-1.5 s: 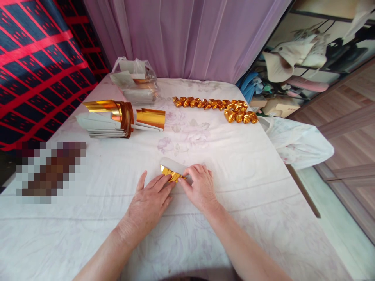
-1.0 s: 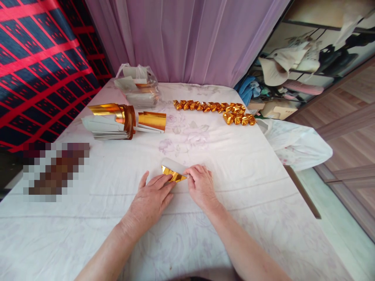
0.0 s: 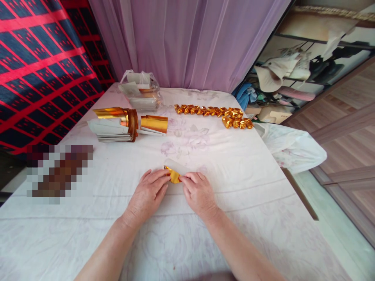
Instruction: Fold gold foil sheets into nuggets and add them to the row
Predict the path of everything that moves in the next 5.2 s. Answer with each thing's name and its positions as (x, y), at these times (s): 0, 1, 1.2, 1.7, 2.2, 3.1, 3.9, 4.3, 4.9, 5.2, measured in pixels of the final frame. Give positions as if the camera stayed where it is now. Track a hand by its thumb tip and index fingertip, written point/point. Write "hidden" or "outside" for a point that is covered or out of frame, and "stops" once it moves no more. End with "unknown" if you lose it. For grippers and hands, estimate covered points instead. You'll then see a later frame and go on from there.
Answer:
left hand: (165, 184)/(173, 179) (168, 179)/(168, 175) (169, 179)/(169, 176) (171, 178)/(169, 178) (171, 177)/(170, 179) (168, 172)/(167, 175) (168, 172)/(168, 173) (168, 174)/(166, 176) (163, 177)/(164, 178) (169, 187)/(172, 178)
right hand: (186, 183)/(178, 179) (181, 183)/(179, 178) (182, 182)/(180, 179) (184, 180)/(180, 178) (186, 178)/(182, 179) (187, 172)/(185, 175) (187, 173)/(185, 171) (186, 173)/(184, 176) stops

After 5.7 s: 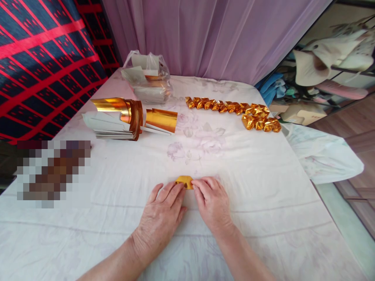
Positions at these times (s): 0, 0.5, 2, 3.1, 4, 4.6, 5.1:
gold foil sheet: (184, 183) (185, 181) (184, 180) (180, 182) (185, 181) (185, 183) (183, 193)
left hand: (182, 203)/(187, 190) (180, 200)/(184, 187) (182, 203)/(182, 186) (176, 203)/(178, 186) (178, 205)/(179, 187) (176, 200)/(178, 187) (171, 194)/(174, 190)
right hand: (196, 185)/(191, 183) (196, 184)/(193, 185) (193, 183)/(193, 183) (192, 184)/(179, 178) (204, 190)/(190, 183) (201, 188)/(198, 183) (197, 195)/(193, 196)

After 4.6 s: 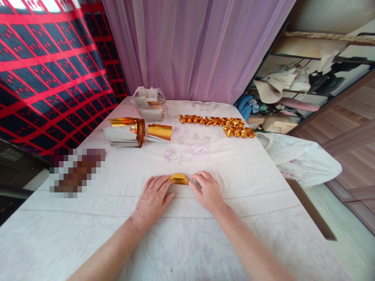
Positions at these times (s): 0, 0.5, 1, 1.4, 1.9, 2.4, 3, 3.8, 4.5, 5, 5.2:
gold foil sheet: (179, 179) (177, 186) (178, 177) (179, 175) (179, 177) stops
left hand: (171, 192)/(173, 183) (168, 186)/(170, 184) (168, 179)/(172, 175) (177, 180)/(174, 172) (175, 186)/(177, 186) (174, 195)/(180, 191) (174, 200)/(180, 193) (175, 201)/(181, 193) (175, 202)/(181, 193) (177, 198)/(181, 192) (176, 199)/(181, 192)
right hand: (191, 182)/(189, 179) (189, 188)/(186, 189) (197, 189)/(185, 183) (195, 187)/(183, 180) (189, 187)/(184, 189) (187, 189)/(185, 189) (185, 184)/(185, 187) stops

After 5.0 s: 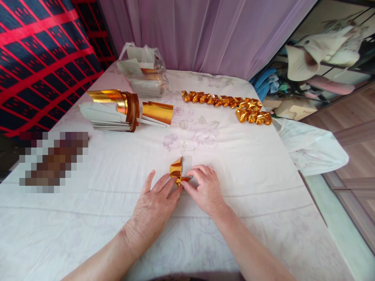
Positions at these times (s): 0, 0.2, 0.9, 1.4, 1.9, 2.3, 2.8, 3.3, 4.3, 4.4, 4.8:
left hand: (178, 195)/(182, 187) (176, 195)/(182, 187) (174, 194)/(181, 187) (173, 196)/(181, 188) (167, 196)/(180, 188) (168, 194)/(179, 190) (179, 197)/(182, 186) (171, 186)/(174, 179) (172, 182)/(173, 171) (172, 183)/(175, 171) (175, 184)/(177, 181)
right hand: (184, 179)/(186, 178) (185, 179)/(186, 178) (186, 178)/(186, 174) (190, 175)/(187, 175) (189, 174)/(186, 176) (189, 175)/(186, 176) (199, 171)/(194, 167) (204, 173)/(193, 164) (189, 180)/(183, 177) (187, 181)/(182, 178) (183, 184)/(178, 182)

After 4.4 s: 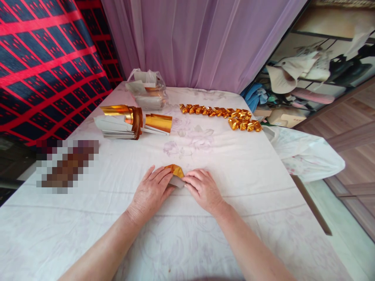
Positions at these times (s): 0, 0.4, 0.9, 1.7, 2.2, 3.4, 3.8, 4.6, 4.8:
left hand: (172, 184)/(174, 174) (174, 186)/(176, 183) (173, 185)/(174, 184) (171, 183)/(172, 184) stops

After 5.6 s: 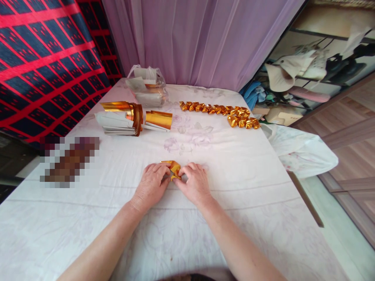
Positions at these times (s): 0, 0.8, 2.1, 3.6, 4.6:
right hand: (175, 178)/(179, 177) (179, 178)/(179, 177) (180, 181)/(177, 176) (185, 179)/(178, 175) (184, 177)/(180, 178)

